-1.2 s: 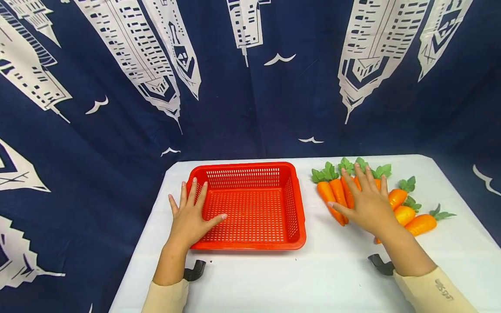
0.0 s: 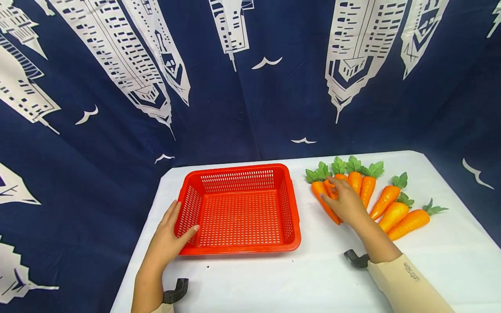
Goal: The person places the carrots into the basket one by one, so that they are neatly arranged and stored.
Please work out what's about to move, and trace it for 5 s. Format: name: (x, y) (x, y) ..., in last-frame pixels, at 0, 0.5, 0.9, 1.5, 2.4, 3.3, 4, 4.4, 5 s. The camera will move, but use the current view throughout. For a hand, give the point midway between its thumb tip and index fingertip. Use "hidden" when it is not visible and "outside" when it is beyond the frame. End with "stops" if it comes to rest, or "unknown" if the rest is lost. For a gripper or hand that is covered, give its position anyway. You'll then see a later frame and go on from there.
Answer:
red plastic basket: (238, 211) (238, 211) (238, 211) (238, 211) (241, 212) (249, 217) stops
yellow-orange toy carrot: (322, 197) (322, 197) (321, 196) (317, 198) (320, 192) (311, 175) (287, 176) (268, 180) (255, 190)
left hand: (194, 213) (194, 218) (195, 222) (195, 226) (198, 228) (204, 232) stops
right hand: (330, 186) (327, 190) (327, 194) (326, 198) (327, 187) (320, 166) (289, 167) (270, 171) (254, 180)

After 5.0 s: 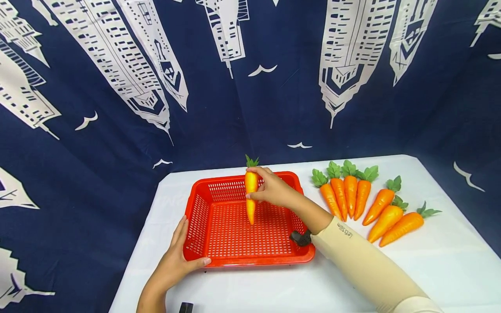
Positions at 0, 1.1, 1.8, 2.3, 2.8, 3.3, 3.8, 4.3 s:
yellow-orange toy carrot: (251, 193) (251, 218) (253, 224) stops
right hand: (251, 184) (252, 207) (253, 213) (252, 208) (253, 195) (254, 181) (277, 162) (308, 166)

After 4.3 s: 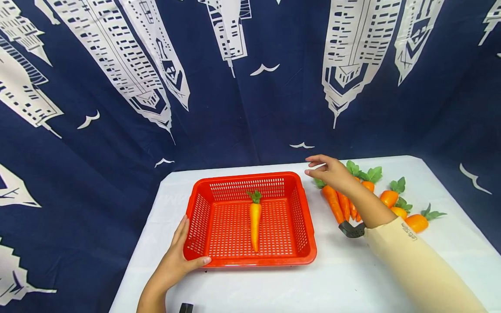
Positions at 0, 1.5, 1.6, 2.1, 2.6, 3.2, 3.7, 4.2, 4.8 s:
orange toy carrot: (333, 201) (335, 205) (335, 205) (335, 206) (332, 200) (325, 185) (305, 180) (283, 179) (262, 193)
right hand: (311, 166) (334, 192) (333, 193) (332, 193) (332, 186) (328, 169) (309, 162) (286, 163) (265, 178)

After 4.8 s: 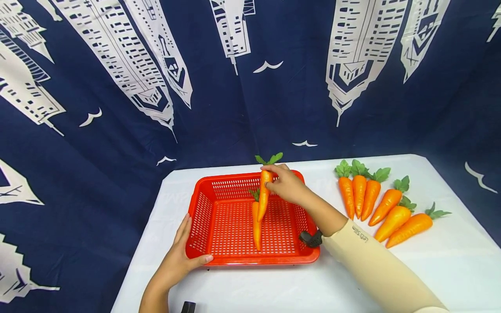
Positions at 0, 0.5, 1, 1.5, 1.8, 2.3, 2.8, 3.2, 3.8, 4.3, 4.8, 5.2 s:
orange toy carrot: (265, 191) (263, 207) (264, 217) (258, 224) (258, 227) (258, 228) (263, 226) stops
right hand: (268, 176) (267, 194) (266, 205) (261, 212) (259, 215) (257, 204) (257, 186) (258, 178) (287, 159) (325, 152) (343, 163) (349, 173)

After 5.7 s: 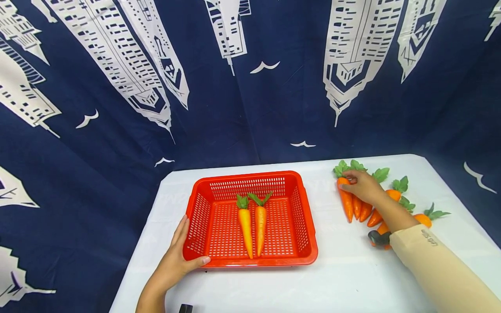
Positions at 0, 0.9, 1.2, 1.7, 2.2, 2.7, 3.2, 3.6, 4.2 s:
orange toy carrot: (346, 197) (347, 197) (347, 196) (341, 186) (326, 179) (306, 173) (280, 176) (261, 180) (253, 195)
right hand: (346, 180) (347, 183) (348, 181) (344, 170) (328, 162) (311, 154) (282, 157) (266, 163) (255, 181)

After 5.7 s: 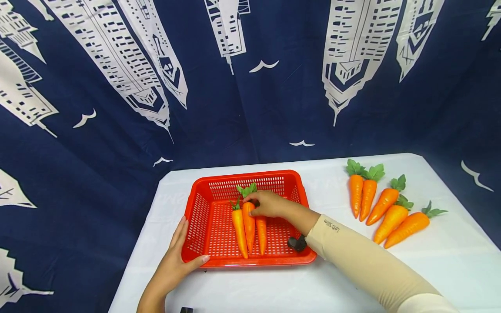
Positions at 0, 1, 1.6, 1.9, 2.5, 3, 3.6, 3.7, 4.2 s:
right hand: (251, 209) (255, 185) (285, 164) (304, 159) (334, 161) (356, 172) (360, 180) stops

